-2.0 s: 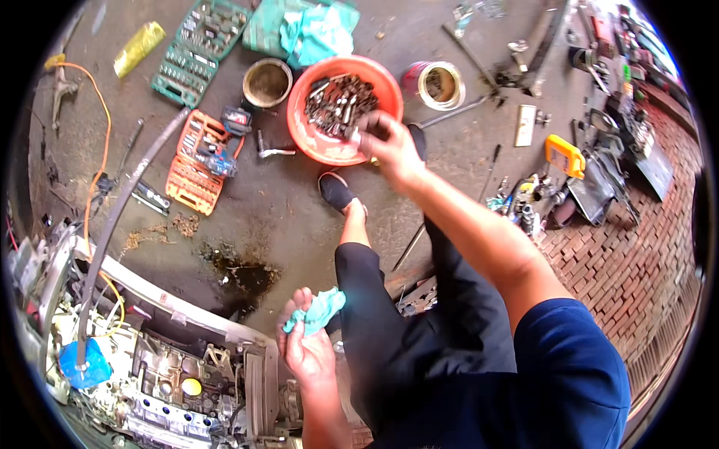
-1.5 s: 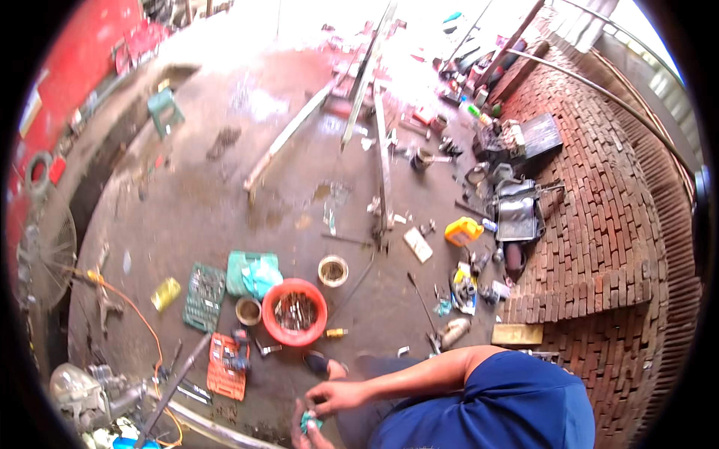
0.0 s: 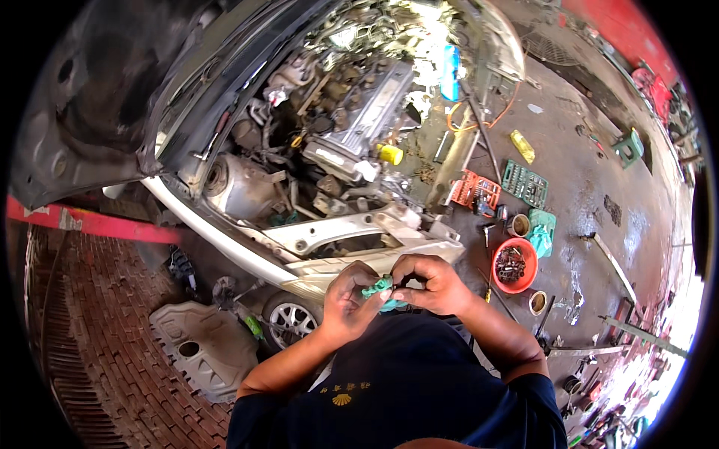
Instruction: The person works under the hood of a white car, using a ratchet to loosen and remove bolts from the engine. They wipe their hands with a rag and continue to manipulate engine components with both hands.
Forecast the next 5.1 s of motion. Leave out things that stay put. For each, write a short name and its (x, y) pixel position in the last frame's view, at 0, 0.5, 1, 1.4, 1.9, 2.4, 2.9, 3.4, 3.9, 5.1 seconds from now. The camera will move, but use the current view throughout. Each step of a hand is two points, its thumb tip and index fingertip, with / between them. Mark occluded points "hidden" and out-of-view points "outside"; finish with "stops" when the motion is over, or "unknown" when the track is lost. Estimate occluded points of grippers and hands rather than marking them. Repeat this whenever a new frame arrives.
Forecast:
teal rag: (381, 292) (286, 173) (297, 164) hidden hidden hidden hidden hidden hidden hidden
left hand: (383, 290)/(372, 284) (265, 167)/(273, 160) (296, 136)/(297, 134) (297, 145)/(298, 142) (296, 144)/(297, 141) (297, 142)/(298, 139) (302, 140)/(302, 136) (306, 142)/(305, 139) (298, 139)/(300, 141) (302, 143)/(303, 145)
right hand: (393, 296)/(396, 283) (371, 169)/(373, 159) (310, 108)/(313, 101) (297, 114)/(297, 113) (304, 120)/(301, 120) (307, 124)/(304, 121) (310, 121)/(311, 117) stops

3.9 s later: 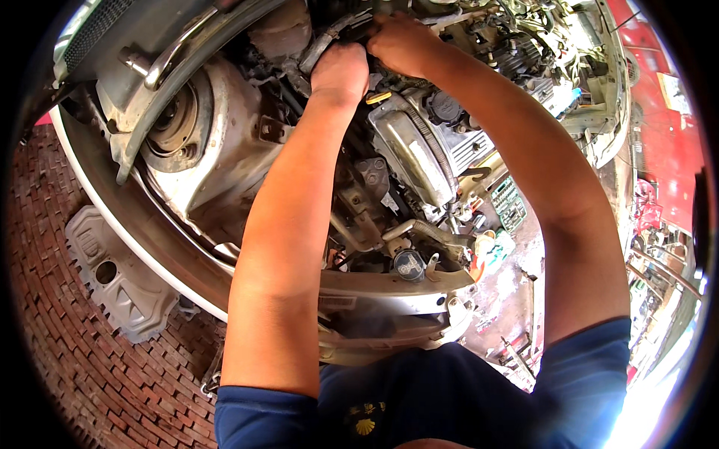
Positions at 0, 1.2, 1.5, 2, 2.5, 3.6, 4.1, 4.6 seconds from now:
left hand: (352, 70)/(352, 75) (355, 81)/(356, 84) (355, 82)/(355, 90) (356, 82)/(355, 89) (348, 85)/(348, 82) (342, 81)/(342, 76) (341, 82)/(342, 76) (361, 95)/(368, 77)
right hand: (385, 57)/(388, 51) (383, 57)/(387, 56) (385, 60)/(384, 56) (386, 61)/(386, 57) (385, 63)/(380, 59) (375, 64)/(374, 62) (385, 50)/(381, 31) (526, 226)/(533, 206)

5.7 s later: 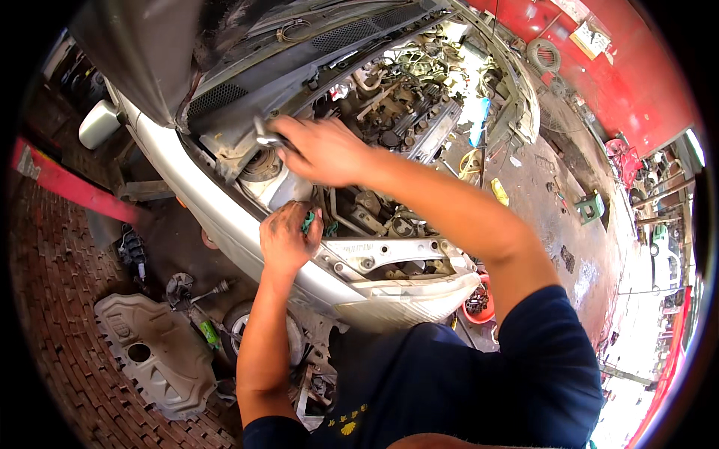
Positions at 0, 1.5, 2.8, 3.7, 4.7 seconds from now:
right hand: (283, 154)/(281, 132) (366, 128)/(363, 119) (374, 124)/(376, 121) (359, 132)/(357, 131) (366, 130)/(369, 127)

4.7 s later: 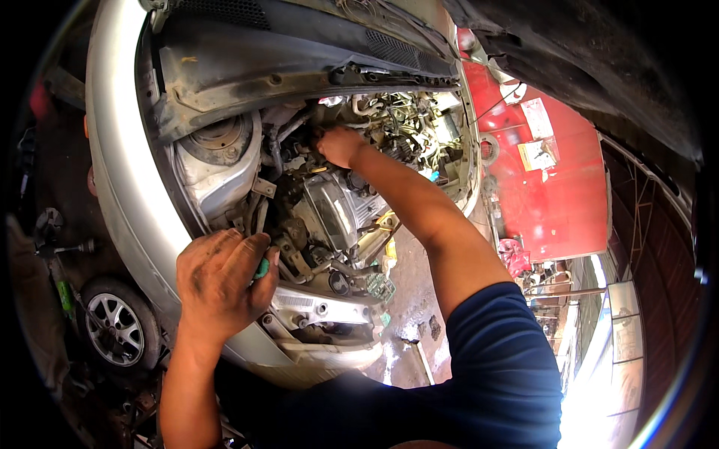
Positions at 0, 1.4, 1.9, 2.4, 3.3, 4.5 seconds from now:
teal rag: (262, 268) (392, 347) (524, 350) (414, 413) (365, 354) (429, 335)
teal-handled screwdriver: hidden hidden hidden hidden (356, 306) (441, 321)
small metal fitting: hidden (414, 364) (400, 424) (440, 407) hidden (426, 322)
left hand: (268, 252)/(262, 239) (418, 311)/(404, 304) (549, 358)/(549, 330) (426, 386)/(417, 385) (360, 336)/(353, 337) (428, 323)/(423, 319)
right hand: (322, 150)/(325, 148) (420, 366)/(408, 353) (402, 430)/(398, 417) (442, 410)/(439, 399) (345, 320)/(342, 324) (438, 320)/(433, 320)

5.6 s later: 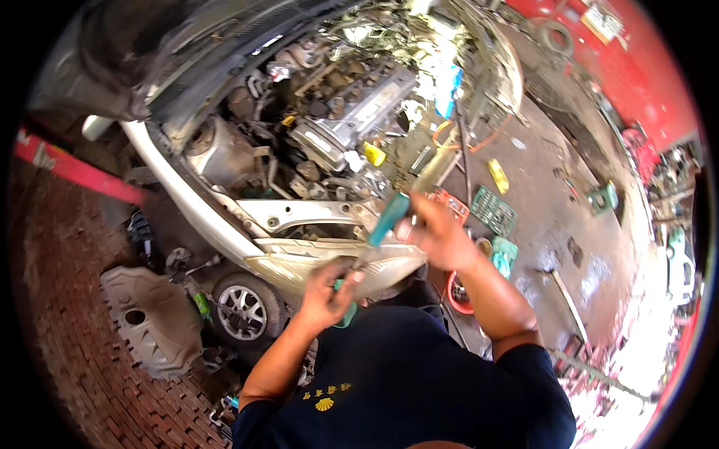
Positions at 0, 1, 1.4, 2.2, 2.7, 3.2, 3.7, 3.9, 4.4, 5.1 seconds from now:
teal rag: (346, 311) (309, 319) (298, 316) (215, 158) hidden hidden hidden hidden hidden hidden
teal-handled screwdriver: (384, 224) (359, 236) (345, 237) (329, 83) (313, 96) (308, 95) stops
left hand: (360, 276)/(360, 268) (332, 277)/(345, 286) (317, 273)/(334, 292) (211, 109)/(210, 115) (217, 113)/(214, 115) (217, 112)/(214, 111) stops
right hand: (396, 227)/(386, 212) (356, 192)/(365, 197) (332, 214)/(339, 203) (313, 86)/(327, 77) (303, 94)/(317, 84) (295, 93)/(296, 85) (298, 92)/(306, 80) (287, 93)/(297, 82) stops

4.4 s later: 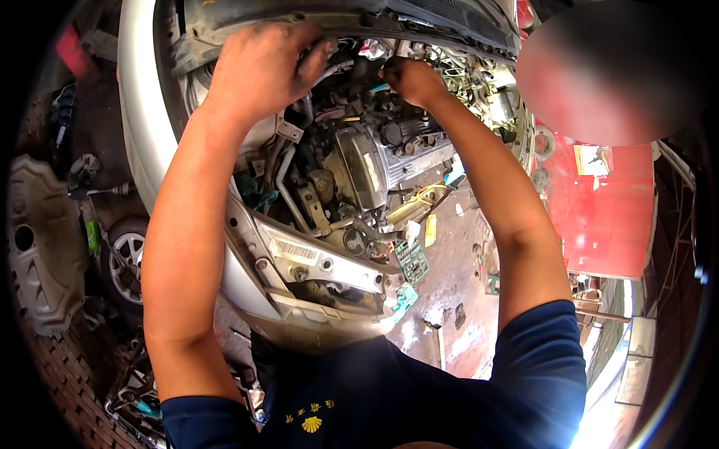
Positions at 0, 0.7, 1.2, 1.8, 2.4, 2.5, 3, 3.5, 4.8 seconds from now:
right hand: (382, 80)/(385, 67) (378, 76)/(387, 67) (381, 78)/(392, 70) (380, 74)/(388, 68) (379, 71)/(388, 68) (378, 72)/(386, 66) (379, 79)/(386, 66) (387, 98)/(390, 81) (376, 81)/(389, 78)

